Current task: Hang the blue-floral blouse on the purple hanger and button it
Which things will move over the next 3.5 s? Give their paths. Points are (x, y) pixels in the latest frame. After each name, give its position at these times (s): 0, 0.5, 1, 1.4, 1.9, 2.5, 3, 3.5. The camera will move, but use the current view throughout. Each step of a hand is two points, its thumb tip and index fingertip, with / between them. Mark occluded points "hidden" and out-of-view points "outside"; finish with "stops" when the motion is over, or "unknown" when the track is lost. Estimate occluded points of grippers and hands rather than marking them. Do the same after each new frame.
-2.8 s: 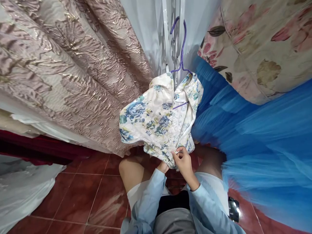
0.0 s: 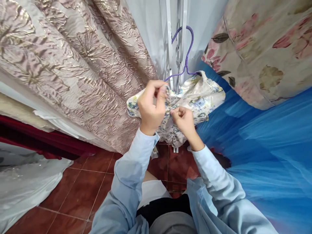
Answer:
white blouse with blue flowers: (183, 104) (173, 113) (185, 123) (178, 153) (214, 163) (197, 146) (192, 129) (177, 118)
right hand: (170, 111)/(173, 117) (170, 137)/(172, 142) (164, 139)/(168, 124) (180, 147)/(186, 152) (236, 127)/(223, 128) (240, 119)/(235, 119) (229, 106)/(226, 107) (212, 79)/(209, 82)

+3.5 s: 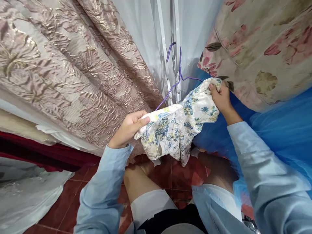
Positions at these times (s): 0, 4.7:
white blouse with blue flowers: (178, 125) (170, 119)
left hand: (153, 119)/(146, 125) (176, 159)/(177, 159)
right hand: (209, 84)/(207, 87) (171, 151)/(174, 159)

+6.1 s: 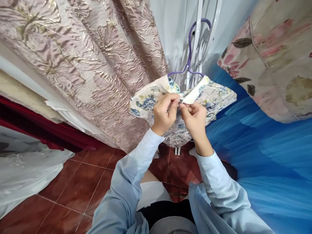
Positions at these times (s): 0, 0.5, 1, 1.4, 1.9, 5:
white blouse with blue flowers: (181, 112) (179, 110) (180, 119) (195, 145) (210, 160) (176, 131)
left hand: (177, 99)/(179, 98) (141, 87)/(147, 88) (153, 110)/(153, 113) (197, 142)/(196, 143) (186, 158)/(175, 153) unknown
right hand: (177, 103)/(180, 108) (175, 127)/(179, 132) (173, 144)/(175, 141) (182, 147)/(181, 146) (255, 120)/(257, 127) (192, 169)/(190, 172)

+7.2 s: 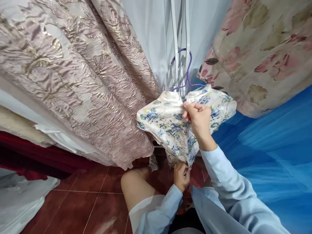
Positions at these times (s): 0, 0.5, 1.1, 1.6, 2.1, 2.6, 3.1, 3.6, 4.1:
white blouse with blue flowers: (180, 124) (185, 121) (191, 118) (183, 116) (199, 128) (205, 128) (209, 152) (213, 179) (209, 163)
left hand: (189, 169)/(189, 172) (172, 127)/(172, 117) (183, 100)/(181, 104) (122, 88)/(128, 93) unknown
right hand: (184, 103)/(184, 111) (188, 106)/(189, 110) (183, 110)/(187, 117) (177, 146)/(181, 153) (177, 152)/(181, 140) (199, 153)/(197, 147) (210, 173)/(212, 176) unknown

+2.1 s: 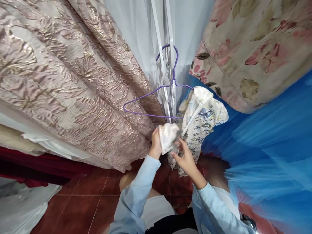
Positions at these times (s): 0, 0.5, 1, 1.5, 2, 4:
white blouse with blue flowers: (194, 127) (199, 127) (205, 151) (209, 179) (204, 163) (175, 139)
right hand: (172, 153)/(177, 140) (194, 153)/(192, 147) (205, 173)/(208, 176) unknown

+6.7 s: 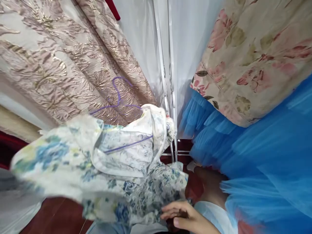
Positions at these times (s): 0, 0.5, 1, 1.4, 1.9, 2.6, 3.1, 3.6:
right hand: (174, 224)/(163, 209) (172, 195)/(168, 190) (166, 161)/(170, 159) (171, 165)/(174, 170) (171, 172)/(174, 180) (171, 167)/(174, 173) (165, 131)/(169, 134) (165, 135)/(167, 139)

